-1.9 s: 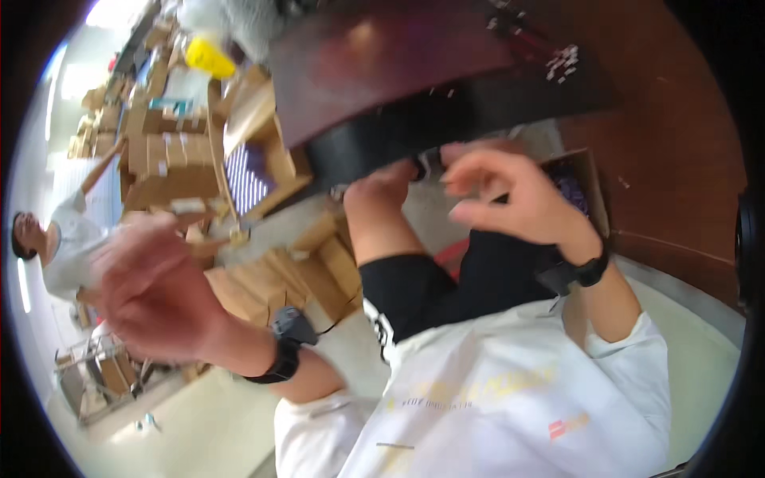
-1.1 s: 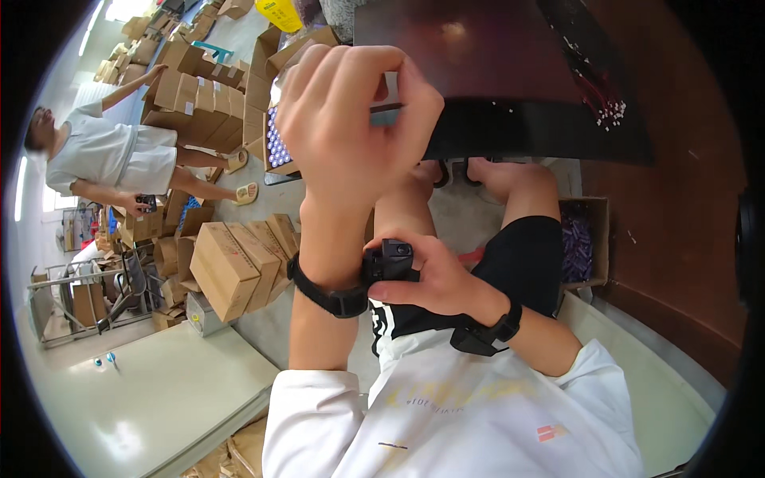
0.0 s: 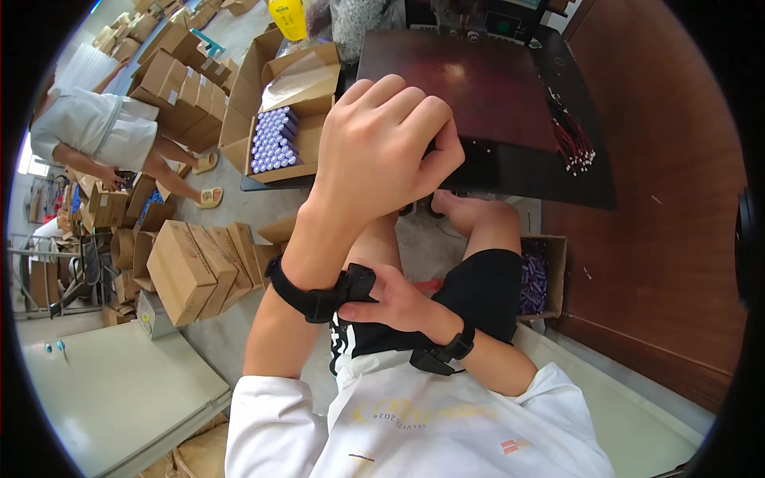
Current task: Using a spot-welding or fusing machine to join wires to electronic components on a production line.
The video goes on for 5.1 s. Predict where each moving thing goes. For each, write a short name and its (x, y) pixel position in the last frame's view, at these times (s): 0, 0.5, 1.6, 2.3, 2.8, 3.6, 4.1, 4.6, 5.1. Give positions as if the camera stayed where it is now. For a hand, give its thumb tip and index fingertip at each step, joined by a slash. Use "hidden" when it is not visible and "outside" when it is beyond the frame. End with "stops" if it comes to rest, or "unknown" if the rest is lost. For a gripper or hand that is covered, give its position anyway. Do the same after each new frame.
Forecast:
purple cylindrical battery cell: hidden hidden hidden (410, 86) (442, 75) (445, 73) (457, 60) stops
red and black wire lead: hidden hidden hidden hidden hidden (540, 95) (519, 58) stops
left hand: (440, 122)/(430, 129) (346, 113)/(340, 111) (299, 160)/(284, 158) (409, 91)/(409, 82) (447, 86)/(437, 75) (450, 84)/(438, 73) (460, 74)/(449, 64) stops
right hand: (339, 311)/(330, 281) (379, 286)/(370, 262) (570, 170)/(576, 167) (573, 168)/(577, 162) (583, 165)/(583, 160) (555, 105)/(548, 109) (532, 71)/(522, 73) stops

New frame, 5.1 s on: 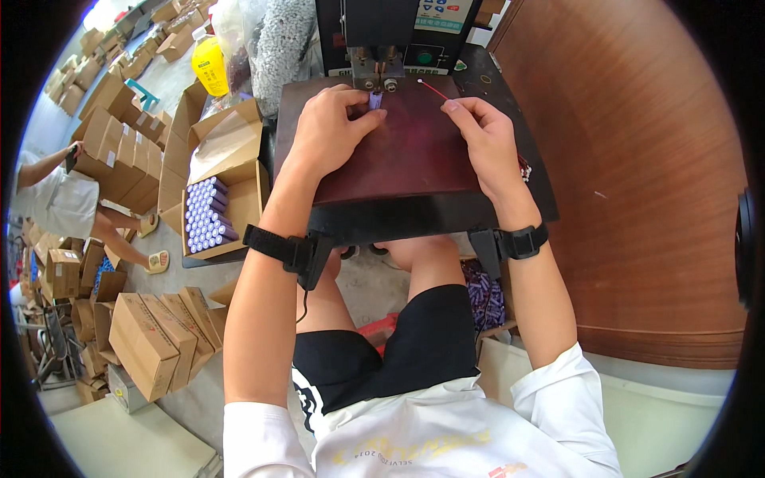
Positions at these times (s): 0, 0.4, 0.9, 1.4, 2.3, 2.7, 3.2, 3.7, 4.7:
purple cylindrical battery cell: (375, 102) (376, 102) (375, 101) (376, 106) (374, 99) (375, 100) (374, 99) (392, 142) (367, 123)
red and black wire lead: (438, 93) (438, 97) (436, 94) (448, 86) (403, 98) (402, 99) (402, 99) (428, 104) (355, 58)
left hand: (381, 115)/(368, 105) (381, 117)/(370, 107) (381, 112)/(372, 100) (378, 118)/(367, 110) (376, 113)/(367, 99) (380, 113)/(369, 102) (380, 112)/(369, 102) (391, 142)/(398, 142) (369, 119)/(369, 114)
right hand: (448, 106)/(440, 108) (449, 111)/(443, 113) (448, 108)/(441, 110) (458, 100)/(444, 96) (419, 103)/(411, 109) unknown

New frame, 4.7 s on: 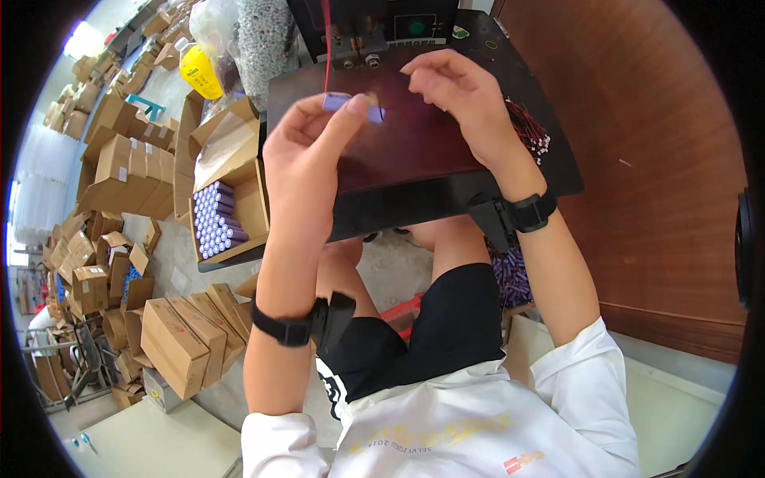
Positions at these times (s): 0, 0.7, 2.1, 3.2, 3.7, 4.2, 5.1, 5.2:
purple cylindrical battery cell: (354, 109) (349, 104) (577, 248) hidden hidden hidden hidden hidden
purple cylindrical battery cell: hidden hidden hidden hidden hidden (327, 115) (364, 83) (362, 83)
red and black wire lead: hidden hidden hidden hidden hidden (516, 99) (418, 62) (414, 62)
left hand: (353, 104)/(356, 99) (354, 101)/(347, 100) (340, 106)/(345, 98) (224, 218)/(218, 214) (224, 202)/(220, 200) (331, 125)/(323, 114) (371, 100)/(356, 90) (370, 99)/(356, 89)
right hand: (417, 73)/(407, 74) (398, 105)/(396, 105) (586, 241)/(590, 246) (504, 152)/(511, 150) (517, 131)/(513, 125) (531, 99)/(524, 101) (426, 54)/(425, 63) (424, 54)/(424, 62)

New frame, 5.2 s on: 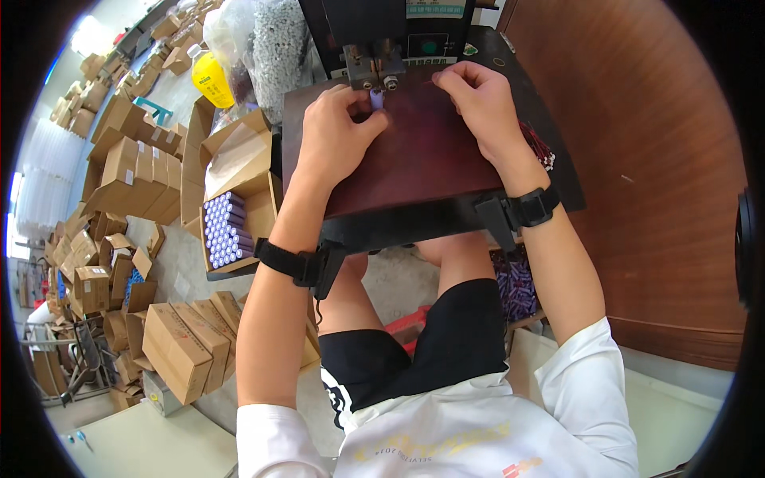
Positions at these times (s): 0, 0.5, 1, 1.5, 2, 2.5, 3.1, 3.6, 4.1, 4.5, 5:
purple cylindrical battery cell: (377, 100) (378, 100) (377, 99) (345, 102) (380, 99) (382, 99) (382, 100) (421, 107) hidden hidden hidden
red and black wire lead: (428, 81) (428, 83) (426, 79) (415, 81) (400, 93) (398, 90) (397, 90) (435, 92) hidden hidden hidden
left hand: (384, 118)/(370, 107) (385, 118)/(369, 107) (383, 115)/(369, 103) (365, 104)/(358, 100) (387, 116)/(376, 109) (388, 117)/(376, 107) (388, 116)/(375, 104) (385, 123)/(378, 104) (240, 243)/(236, 237) (322, 182)/(311, 181) (411, 274)/(404, 271)
right hand: (438, 74)/(437, 82) (437, 75)/(435, 81) (438, 74)/(435, 81) (426, 86)/(424, 85) (410, 95)/(410, 94) (409, 94)/(410, 91) (406, 93)/(408, 91) (446, 96)/(447, 98) (579, 234)/(582, 234) (399, 316)/(392, 305) (307, 397)/(298, 382)

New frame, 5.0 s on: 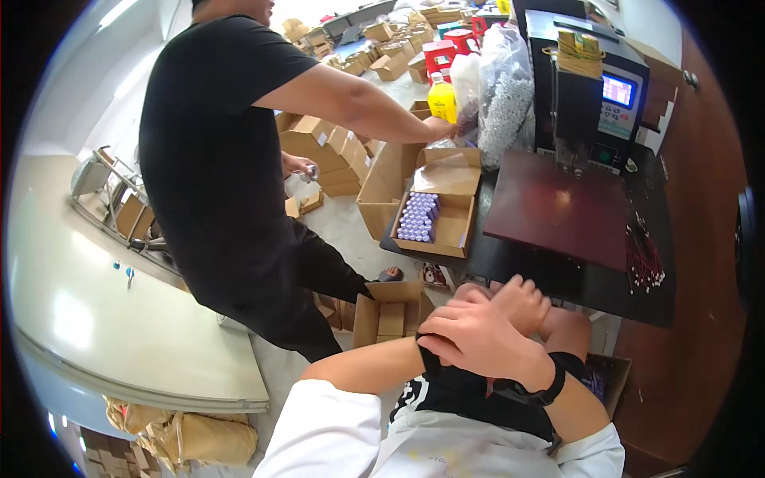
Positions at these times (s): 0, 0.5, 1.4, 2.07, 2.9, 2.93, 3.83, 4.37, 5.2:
left hand: (533, 314)/(531, 308) (525, 343)/(527, 336) (493, 383)/(496, 377) (491, 401)/(496, 393) (493, 410)/(504, 400) (494, 409)/(504, 399) (489, 429)/(494, 420) (490, 436)/(493, 430) (502, 418)/(499, 413)
right hand: (429, 345)/(431, 331) (451, 335)/(456, 329) (459, 320)/(465, 322) (456, 344)/(457, 348) (450, 382)/(451, 381) (450, 382)/(450, 380) (454, 379)/(454, 374) (451, 394)/(439, 393) (466, 371)/(464, 358)

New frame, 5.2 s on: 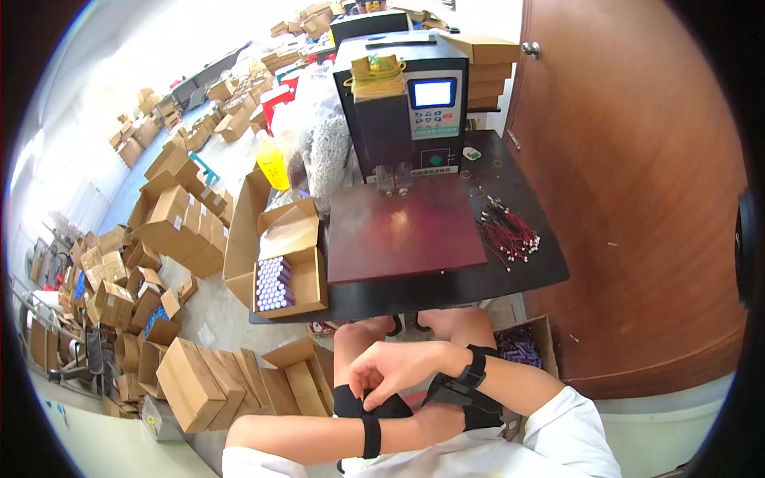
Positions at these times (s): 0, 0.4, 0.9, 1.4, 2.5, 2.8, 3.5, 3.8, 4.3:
left hand: (442, 425)/(437, 422) (453, 390)/(449, 374) (402, 375)/(399, 355) (379, 337)/(373, 335) (369, 308)/(364, 309) (344, 271)/(343, 283) (346, 225)/(351, 237) (341, 197)/(343, 210) (343, 196)/(336, 206)
right hand: (370, 409)/(363, 398) (370, 396)/(362, 385) (363, 415)/(348, 399) (343, 412)/(343, 386) (338, 418)/(346, 394) (336, 421)/(333, 395) (344, 396)/(339, 364) (334, 400)/(328, 358) (344, 374)/(329, 356)

